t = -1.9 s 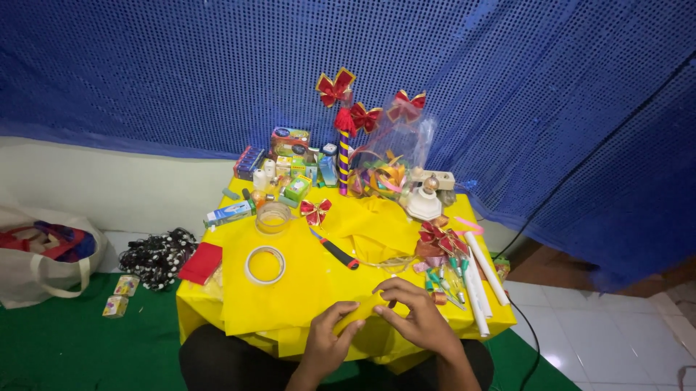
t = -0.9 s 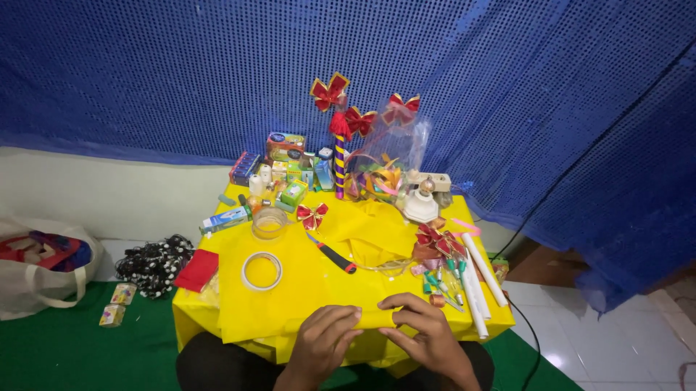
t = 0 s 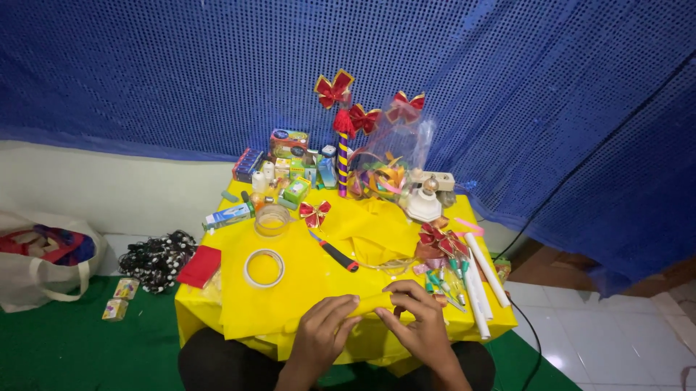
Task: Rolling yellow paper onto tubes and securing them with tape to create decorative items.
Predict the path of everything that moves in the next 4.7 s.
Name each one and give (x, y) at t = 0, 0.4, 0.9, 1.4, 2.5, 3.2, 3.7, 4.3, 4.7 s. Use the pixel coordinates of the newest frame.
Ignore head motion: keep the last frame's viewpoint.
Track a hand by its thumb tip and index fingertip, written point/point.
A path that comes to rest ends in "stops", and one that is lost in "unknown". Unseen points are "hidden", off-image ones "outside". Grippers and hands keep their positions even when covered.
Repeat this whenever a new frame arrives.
yellow paper-wrapped tube: (350, 310) (363, 318) (365, 298) (355, 257) (375, 271) (369, 273) (368, 269) (370, 271) (371, 248)
left hand: (357, 320)/(355, 305) (359, 320)/(368, 316) (366, 282)/(379, 277) (338, 247)/(338, 250) (338, 261)/(337, 268) (341, 268)/(339, 277) (338, 266)/(335, 263) (340, 268)/(336, 265) (344, 271)/(338, 253)
right hand: (379, 313)/(384, 305) (397, 325)/(396, 312) (396, 282)/(425, 242) (379, 281)/(377, 269) (421, 268)/(406, 265) (407, 272)/(403, 268) (408, 273)/(405, 268) (409, 273)/(406, 268) (400, 272)/(401, 264)

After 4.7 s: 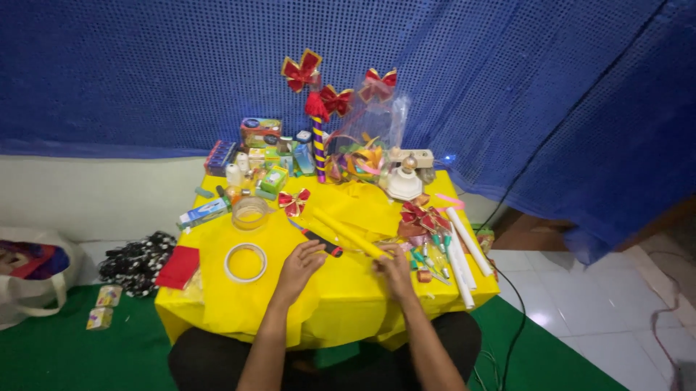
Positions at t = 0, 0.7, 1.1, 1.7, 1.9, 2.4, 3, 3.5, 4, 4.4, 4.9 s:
yellow paper-wrapped tube: (350, 234) (303, 243) (311, 244) (316, 247) (317, 245) (331, 253) stops
small green bulb socket: (437, 240) hidden hidden (444, 214) (428, 203) (386, 204) (366, 213) (360, 219) (356, 221) stops
left hand: (325, 259)/(317, 242) (316, 253)/(316, 241) (312, 254)/(319, 247) (315, 260)/(323, 250) (316, 260)/(323, 249) (323, 266)/(330, 255) stops
right hand: (381, 255)/(381, 246) (438, 239)/(438, 231) (431, 241)/(438, 238) (446, 214)/(452, 209) (434, 204)/(438, 197) (395, 204)/(394, 194) (369, 219)/(370, 203) (358, 227)/(363, 211) (360, 227)/(359, 213) (350, 238)/(355, 213) (349, 236)/(352, 216)

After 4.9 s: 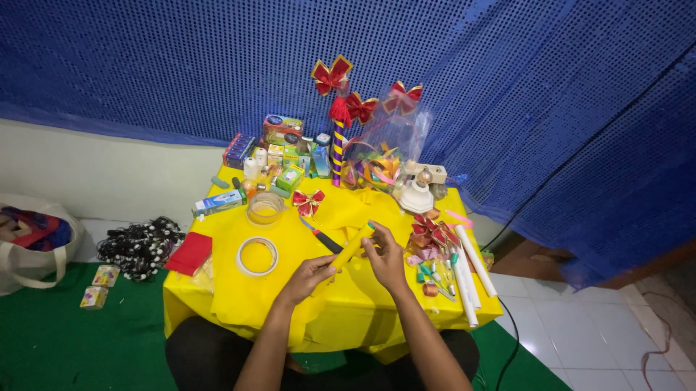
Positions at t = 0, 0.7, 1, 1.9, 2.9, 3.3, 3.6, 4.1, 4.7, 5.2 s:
small green bulb socket: (372, 225) (366, 217) (366, 218) (383, 238) stops
clear light bulb: (443, 277) (446, 278) (447, 278) (407, 224) (407, 229) (406, 229) (405, 226) (406, 227) (404, 225) (401, 222)
right hand: (365, 240)/(370, 221) (447, 245)/(451, 241) (441, 275)/(450, 269) (410, 232)/(409, 211) (402, 213)/(409, 226) (399, 216)/(410, 229) (406, 220)/(411, 225) (401, 212)/(408, 225) (406, 223)/(408, 219) (407, 223)/(401, 215)

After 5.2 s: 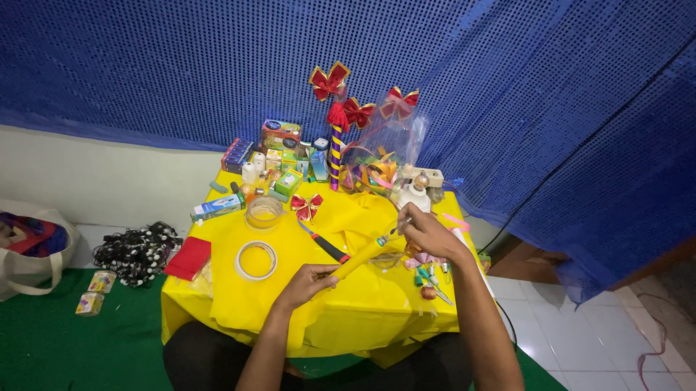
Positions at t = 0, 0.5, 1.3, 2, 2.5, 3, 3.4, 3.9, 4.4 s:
yellow paper-wrapped tube: (352, 262) (348, 255) (371, 271) (360, 288) (366, 287) (390, 280) (394, 277) (391, 275) (370, 269)
small green bulb socket: (381, 241) (372, 230) (369, 261) (356, 280) (362, 281) (418, 231) (421, 226) (417, 225) (368, 212)
clear light bulb: (401, 227) (389, 214) (362, 240) (348, 262) (352, 260) (423, 202) (423, 194) (424, 193) (368, 182)
left hand: (338, 280)/(341, 269) (336, 275)/(338, 262) (334, 264)/(336, 258) (342, 264)/(332, 248) (346, 279)/(342, 241) (345, 307)/(361, 300) (360, 322)/(372, 309) (363, 322)/(370, 308) (366, 326)/(366, 307)
right hand: (406, 228)/(401, 220) (379, 241)/(382, 223) (367, 265)/(369, 257) (357, 286)/(356, 276) (361, 286)/(358, 276) (426, 233)/(415, 227) (429, 227)/(419, 222) (422, 236)/(401, 219) (375, 276)/(365, 260)

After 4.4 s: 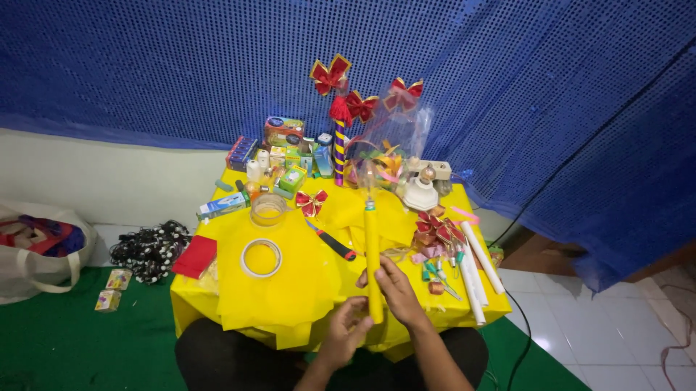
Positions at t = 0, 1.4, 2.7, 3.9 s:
yellow paper-wrapped tube: (373, 265) (336, 278) (349, 261) (329, 257)
small green bulb socket: (370, 207) (278, 265) (310, 235) (295, 223)
clear light bulb: (369, 177) (254, 260) (292, 224) (279, 209)
left hand: (371, 322)/(371, 304) (316, 281)/(314, 264) (329, 250)/(328, 245) (325, 249)/(320, 233)
right hand: (378, 273)/(368, 256) (381, 296)/(369, 279) (370, 280)/(370, 267) (379, 257)/(379, 250)

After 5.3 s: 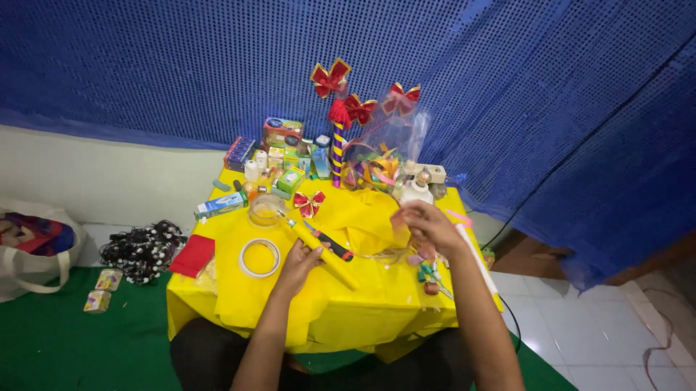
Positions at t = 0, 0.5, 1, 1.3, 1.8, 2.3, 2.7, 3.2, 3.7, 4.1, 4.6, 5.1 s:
yellow paper-wrapped tube: (325, 256) (324, 258) (337, 261) (358, 260) (358, 263) (360, 270) stops
small green bulb socket: (293, 224) (293, 224) (308, 222) (326, 235) (326, 249) (322, 256) stops
clear light bulb: (276, 210) (277, 211) (296, 208) (308, 221) (306, 241) (304, 249) stops
orange ribbon strip: (400, 219) (402, 223) (398, 233) (387, 249) (390, 247) (386, 259) (377, 259) (388, 270) (396, 266) (362, 304) (339, 299) (312, 287)
left hand: (321, 248)/(317, 234) (320, 250)/(317, 236) (333, 250)/(326, 243) (360, 259)/(348, 248) (348, 272)/(343, 265) (359, 293)/(362, 287) (370, 296)/(371, 291) (368, 308)/(367, 304) (372, 342)/(374, 303) (355, 307)/(357, 297) (322, 290)/(322, 278) (259, 278)/(253, 268)
right hand: (407, 219)/(400, 207) (406, 231)/(402, 215) (418, 248)/(412, 227) (380, 277)/(382, 247) (377, 283)/(372, 256) (379, 271)/(379, 247) (410, 257)/(382, 235) (428, 264)/(409, 235) (403, 283)/(402, 270) (369, 311)/(361, 308) (357, 324)/(355, 296) (369, 304)/(375, 276)

